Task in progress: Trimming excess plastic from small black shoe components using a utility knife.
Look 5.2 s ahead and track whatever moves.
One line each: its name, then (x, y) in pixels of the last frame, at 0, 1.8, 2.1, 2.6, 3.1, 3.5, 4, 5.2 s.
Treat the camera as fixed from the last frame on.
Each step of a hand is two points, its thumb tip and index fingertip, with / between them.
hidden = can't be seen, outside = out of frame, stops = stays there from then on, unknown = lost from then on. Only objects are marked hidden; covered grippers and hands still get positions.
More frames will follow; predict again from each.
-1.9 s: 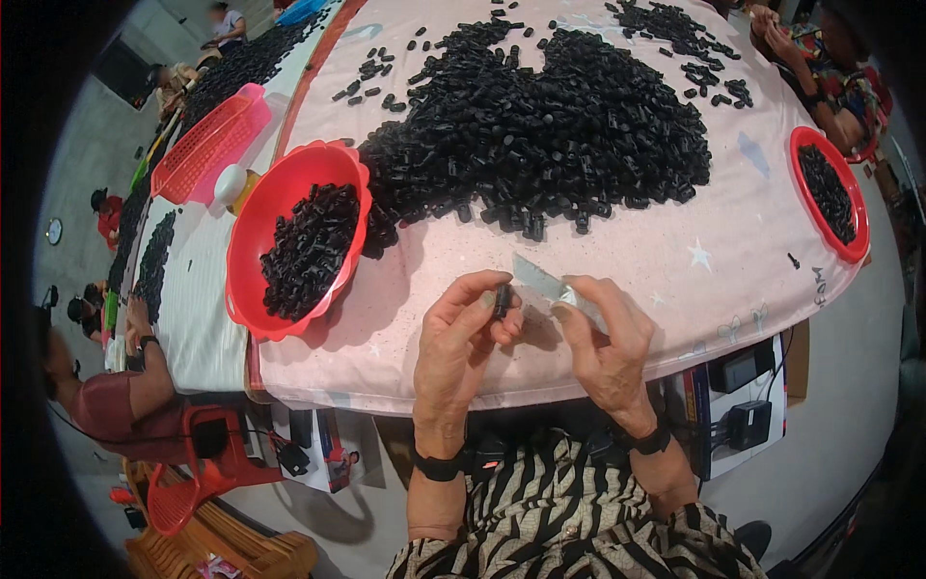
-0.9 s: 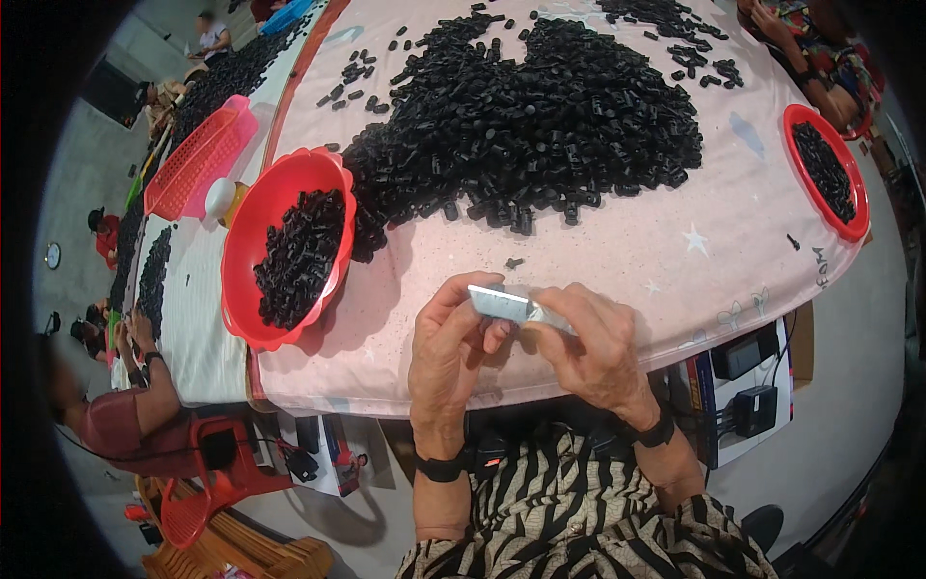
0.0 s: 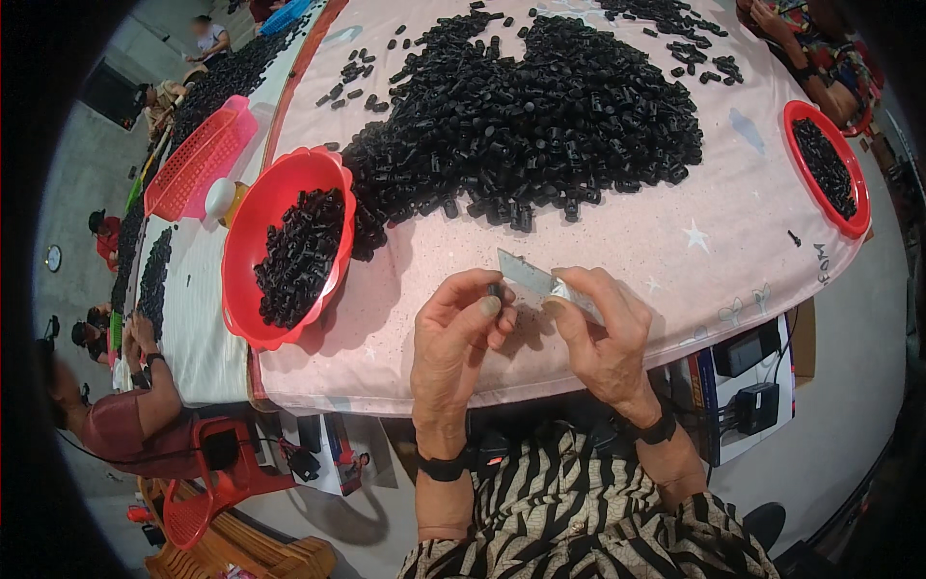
utility knife: (550, 287) (613, 252) (611, 254) (607, 257) (601, 256) stops
left hand: (486, 298)/(495, 274) (330, 266)/(324, 251) (322, 272)/(314, 258) (321, 313)/(310, 302) (433, 299)/(411, 262) (430, 253)/(366, 228) (392, 193)/(348, 186) (460, 175)/(436, 151)
right hand: (555, 298)/(561, 278) (614, 270)/(621, 244) (616, 271)/(620, 244) (613, 272)/(617, 246) (603, 272)/(614, 247) (600, 276)/(614, 249) (600, 277)/(615, 250) (604, 271)/(617, 247)

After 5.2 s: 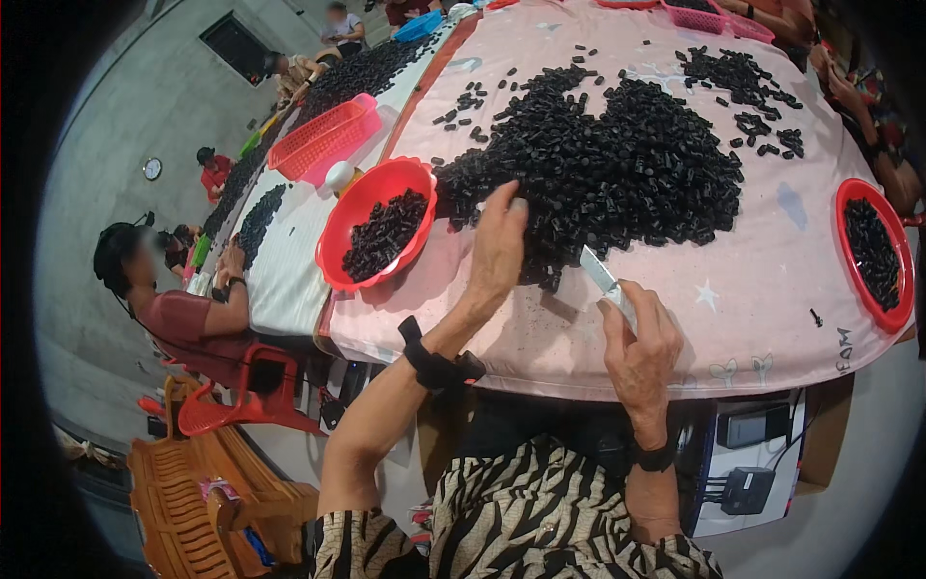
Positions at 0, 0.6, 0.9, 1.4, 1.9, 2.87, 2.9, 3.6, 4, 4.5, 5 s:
utility knife: (609, 287) (607, 289) (606, 292) (607, 295) (610, 293) (611, 305) stops
heap of black shoe components: (600, 171) (606, 169) (609, 170) (607, 169) (604, 169) (601, 192) (602, 193) (608, 174) (599, 183) stops
left hand: (520, 206)/(511, 185) (489, 188)/(442, 188) (476, 170)/(451, 170) (508, 174)/(491, 167) (549, 157)/(533, 148) (459, 154)/(460, 151) (459, 153)/(460, 151) (569, 125)/(550, 133) (452, 179)/(441, 176) (426, 210)/(423, 200) (438, 201)/(439, 192)
right hand: (613, 304)/(627, 286) (611, 308)/(626, 288) (608, 312)/(624, 291) (608, 312)/(626, 291) (610, 310)/(626, 290) (610, 319)/(630, 295) stops

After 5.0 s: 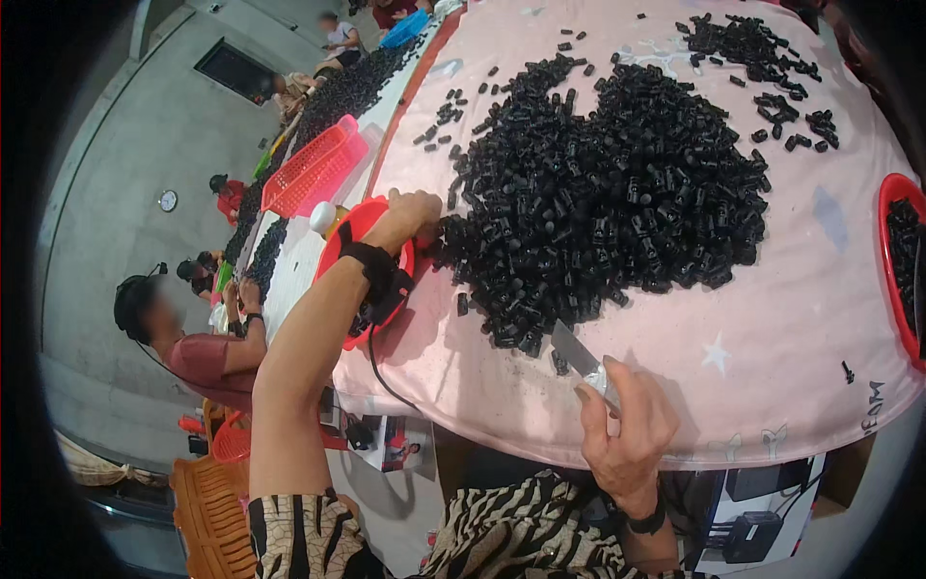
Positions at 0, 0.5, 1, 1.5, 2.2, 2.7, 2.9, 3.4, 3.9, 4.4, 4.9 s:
small black shoe component: hidden hidden hidden hidden hidden (424, 264) (424, 264) (424, 264) (424, 264) (424, 264) (440, 274)
left hand: (427, 231)/(428, 219) (426, 235)/(428, 223) (460, 255)/(471, 215) (515, 253)/(516, 201) (471, 187)/(471, 181) (493, 202)/(491, 168) (524, 202)/(529, 160) (477, 231)/(483, 203) (464, 313)/(475, 261) (510, 311)/(513, 248) (454, 284)/(462, 247)

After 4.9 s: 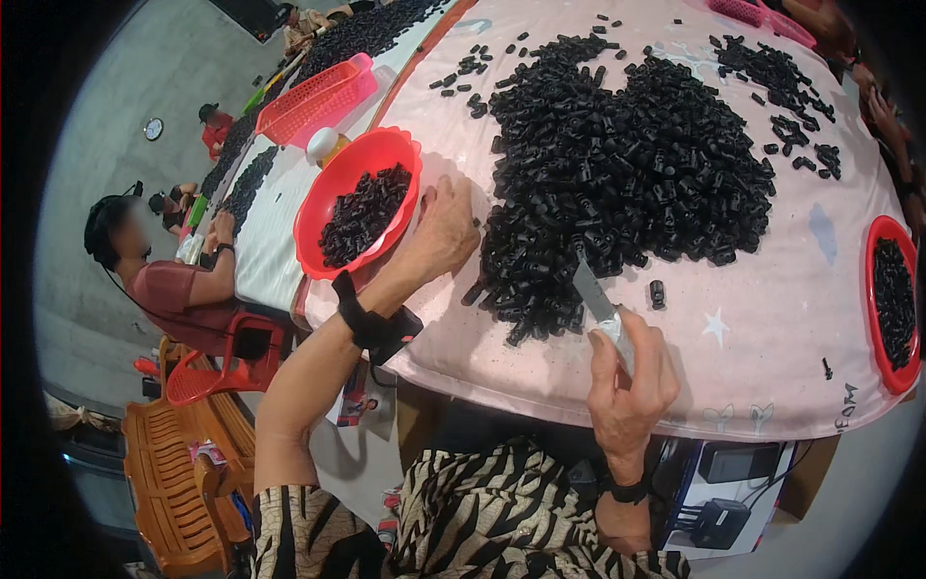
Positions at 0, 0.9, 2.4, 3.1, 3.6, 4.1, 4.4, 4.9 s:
red scalloped bowl of black parts: (357, 203) (357, 203) (371, 206) (385, 198) (403, 195) stops
small black shoe component: (444, 211) (471, 234) hidden hidden hidden hidden hidden hidden
left hand: (453, 226)/(467, 191) (439, 259)/(463, 223) (383, 282)/(377, 273) (350, 259)/(343, 239) (359, 251)/(362, 228) (294, 271)/(287, 242) (234, 277)/(277, 205) (181, 359)/(253, 195)

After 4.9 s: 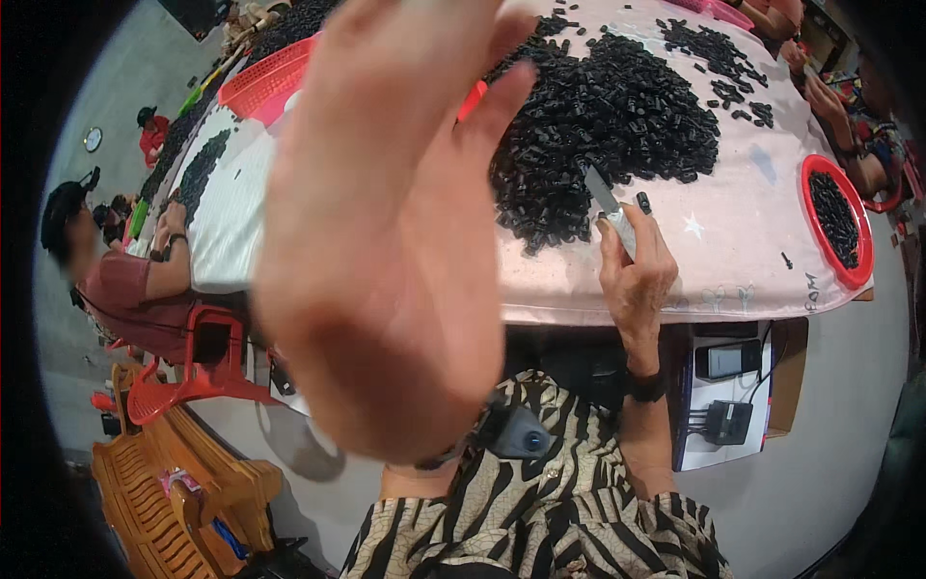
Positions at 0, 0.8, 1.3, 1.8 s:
utility knife: (612, 211) (623, 228) (629, 227) (611, 220)
left hand: (447, 48)/(428, 19) (485, 228)/(483, 207) (472, 233)/(475, 211) (470, 233)/(478, 204)

